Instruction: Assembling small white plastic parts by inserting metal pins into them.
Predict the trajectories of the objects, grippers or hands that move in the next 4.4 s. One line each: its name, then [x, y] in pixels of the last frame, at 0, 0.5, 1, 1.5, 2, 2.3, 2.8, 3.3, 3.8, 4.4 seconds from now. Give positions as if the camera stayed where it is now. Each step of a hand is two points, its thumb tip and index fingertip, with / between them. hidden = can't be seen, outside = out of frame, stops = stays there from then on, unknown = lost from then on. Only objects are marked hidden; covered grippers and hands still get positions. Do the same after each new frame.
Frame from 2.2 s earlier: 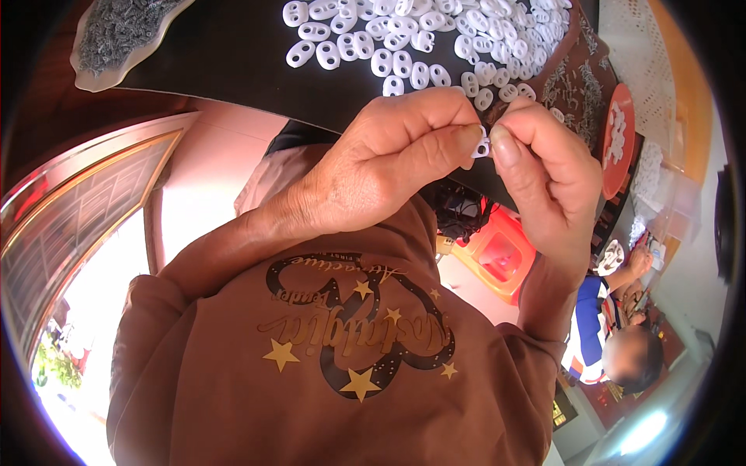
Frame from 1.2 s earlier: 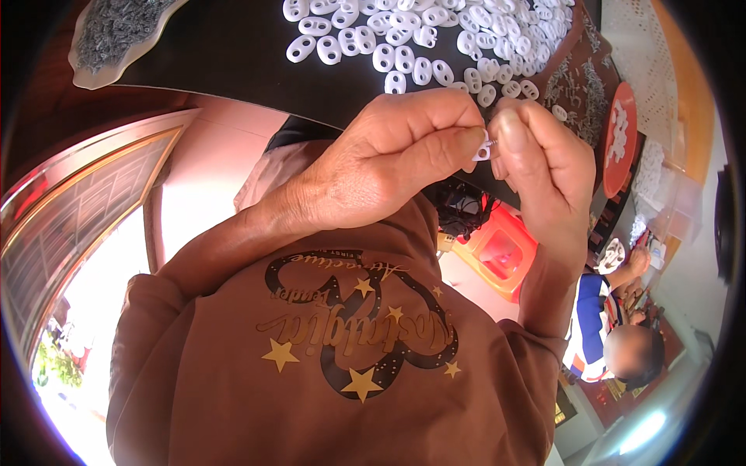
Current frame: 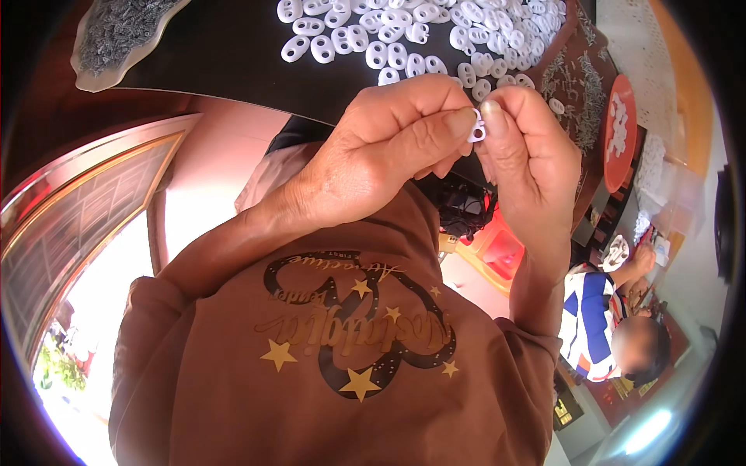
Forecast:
white plastic cord-lock insert: [476, 127] [499, 164] [501, 175] [493, 174] [491, 173] [495, 131] [509, 130] [523, 151] [514, 161] [500, 156]
small metal spring: hidden hidden hidden hidden hidden [514, 124] [517, 134] [529, 150] [517, 156] hidden
left hand: [464, 118]/[465, 147] [489, 160]/[484, 180] [493, 170]/[486, 188] [488, 171]/[480, 191] [481, 168]/[475, 186] [486, 122]/[501, 141] [492, 119]/[503, 137] [515, 145]/[509, 167] [515, 158]/[499, 175] [501, 152]/[487, 171]
right hand: [489, 109]/[478, 114] [583, 134]/[571, 145] [560, 135]/[562, 130] [554, 141]/[557, 139] [524, 120]/[531, 114] [525, 137]/[530, 132] [529, 137]/[529, 123] [543, 153]/[542, 153] [533, 157]/[536, 162] [513, 141]/[517, 154]

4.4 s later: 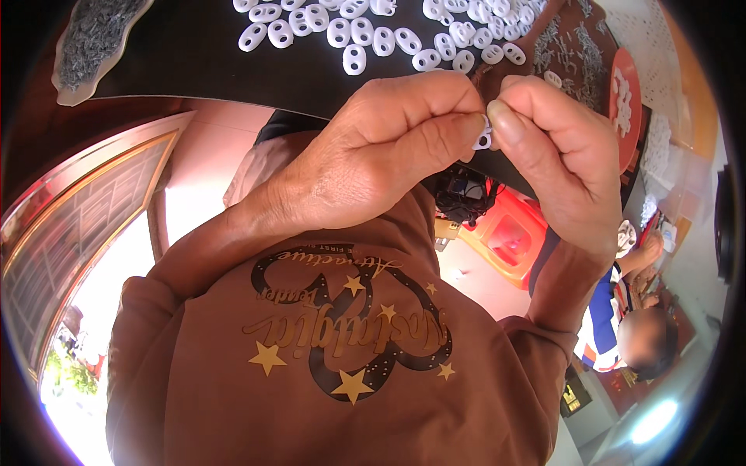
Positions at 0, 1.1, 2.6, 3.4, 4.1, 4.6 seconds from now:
white plastic cord-lock insert: [483, 134] [475, 134] [474, 121] stops
left hand: [482, 128]/[468, 152] [473, 129]/[466, 150] [468, 120]/[470, 135] [471, 122]/[465, 144] [465, 120]/[463, 146] [459, 113]/[462, 139]
right hand: [499, 116]/[505, 131] [504, 124]/[490, 128] [497, 107]/[478, 131] [501, 112]/[490, 116] [503, 131]/[499, 125] [582, 129]/[581, 108]

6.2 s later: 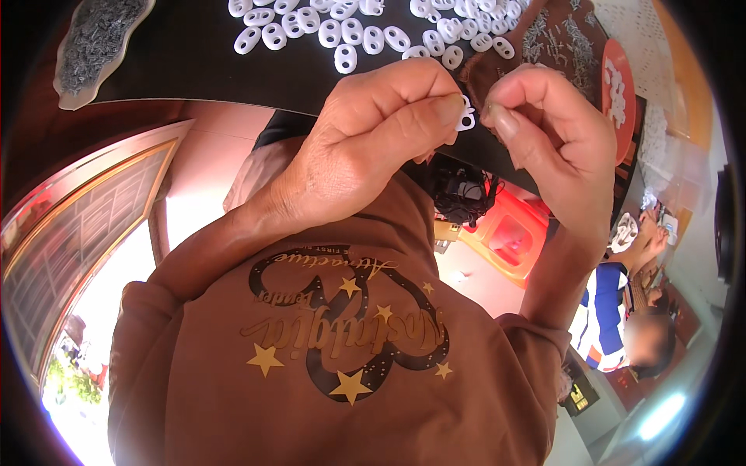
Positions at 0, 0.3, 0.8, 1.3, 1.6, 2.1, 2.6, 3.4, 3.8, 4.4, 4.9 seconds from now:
white plastic cord-lock insert: [465, 114] [470, 118] [473, 113] [468, 107] [465, 103] [469, 108] [473, 115] [492, 80] [534, 55] [551, 66] [550, 72]
small metal spring: [484, 114] [487, 114] [485, 109] [479, 103] [481, 105] [485, 107] [488, 109] [499, 76] [516, 74] [539, 71] [556, 70]
left hand: [456, 108]/[452, 134] [462, 111]/[461, 135] [465, 108]/[462, 135] [462, 106]/[462, 130] [455, 102]/[461, 118] [461, 106]/[466, 124] [465, 110]/[468, 132] [482, 69]/[484, 105] [522, 43]/[522, 78] [543, 52]/[536, 82] [545, 64]/[534, 91]
right hand: [505, 111]/[498, 97] [510, 117]/[504, 107] [501, 92]/[492, 94] [491, 83]/[483, 80] [485, 86]/[482, 94] [491, 92]/[483, 93] [510, 103]/[487, 95] [509, 90]/[501, 75] [538, 73]/[537, 62] [566, 74]/[562, 63] [573, 66]/[559, 62]

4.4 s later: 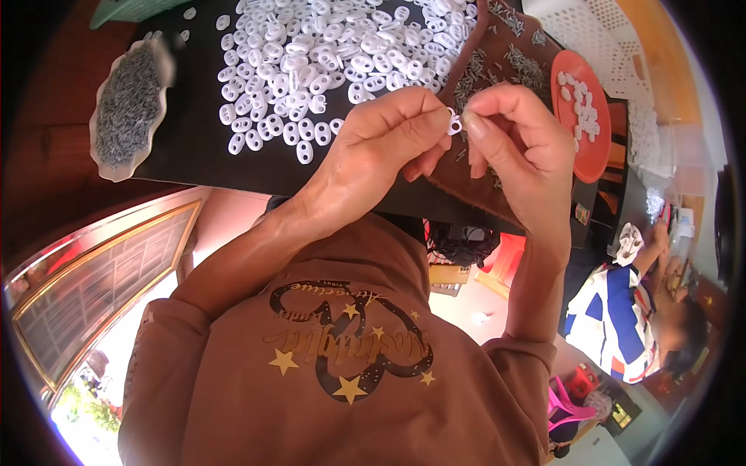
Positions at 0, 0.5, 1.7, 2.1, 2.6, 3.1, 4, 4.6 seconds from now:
white plastic cord-lock insert: [452, 122] [453, 128] [433, 162] [436, 161] [427, 163] [418, 165] [366, 148] [288, 113]
small metal spring: [441, 131] [459, 123] hidden [446, 155] hidden hidden [377, 138] [293, 101]
left hand: [439, 114]/[444, 140] [443, 123]/[445, 148] [432, 156]/[439, 171] [430, 155]/[436, 174] unknown
right hand: [473, 122]/[469, 113] [473, 114]/[464, 113] [437, 144]/[451, 155] [452, 144]/[455, 156] [449, 151]/[442, 151] [428, 150]/[441, 164] [433, 124]/[434, 123] [412, 103]/[402, 90]

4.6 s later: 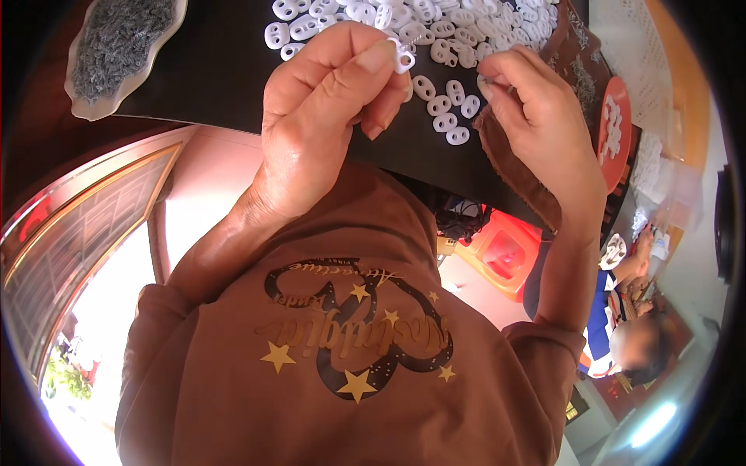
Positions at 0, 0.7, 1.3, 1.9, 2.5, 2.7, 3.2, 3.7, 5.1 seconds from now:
white plastic cord-lock insert: [401, 57] [407, 66] [419, 74] [468, 112] [469, 109] [470, 107] [472, 105] [479, 101] [476, 123]
white oval two-hole plastic shell: [456, 92] [457, 87] [475, 92] [500, 100] [492, 100] [485, 101] [483, 100] [485, 99] [481, 125]
small metal spring: [414, 44] [419, 55] [433, 64] [483, 107] [481, 105] hidden hidden hidden hidden
left hand: [371, 50]/[397, 77] [377, 59]/[401, 76] [397, 72]/[412, 89] [456, 110]/[457, 129] [458, 111]/[459, 125] [458, 106]/[457, 123] [463, 101]/[464, 126] [460, 105]/[469, 125] [469, 105]/[468, 129]
right hand: [499, 85]/[493, 69] [477, 99]/[479, 77] [468, 83]/[478, 73] [510, 76]/[492, 82] [500, 78]/[483, 84] [492, 77]/[479, 83] [490, 73]/[481, 83] [468, 112]/[478, 78] [461, 133]/[480, 101]

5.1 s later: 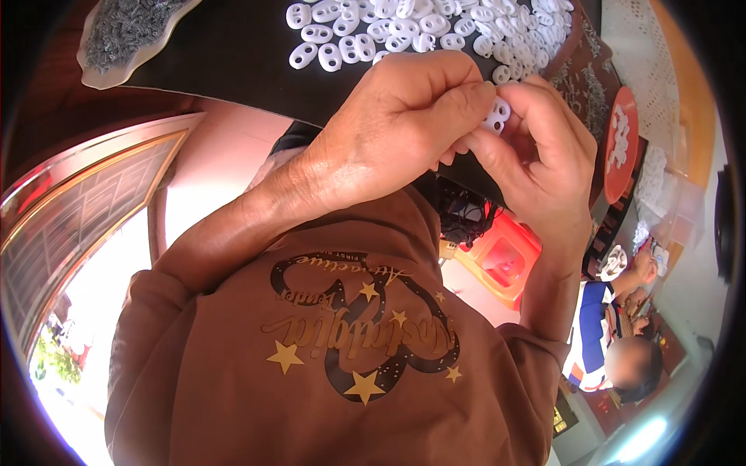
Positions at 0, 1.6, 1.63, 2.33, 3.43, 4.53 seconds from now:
white plastic cord-lock insert: [493, 114] hidden hidden [547, 138] hidden hidden
white oval two-hole plastic shell: [498, 115] hidden hidden [547, 138] hidden hidden
left hand: [487, 94]/[484, 119] [458, 111]/[441, 130] [456, 111]/[439, 129] [480, 104]/[434, 138] [450, 214]/[431, 219] [438, 222]/[418, 223]
right hand: [477, 124]/[497, 92] [451, 139]/[477, 131] [449, 139]/[474, 131] [532, 146]/[547, 144] [502, 76]/[505, 66] outside

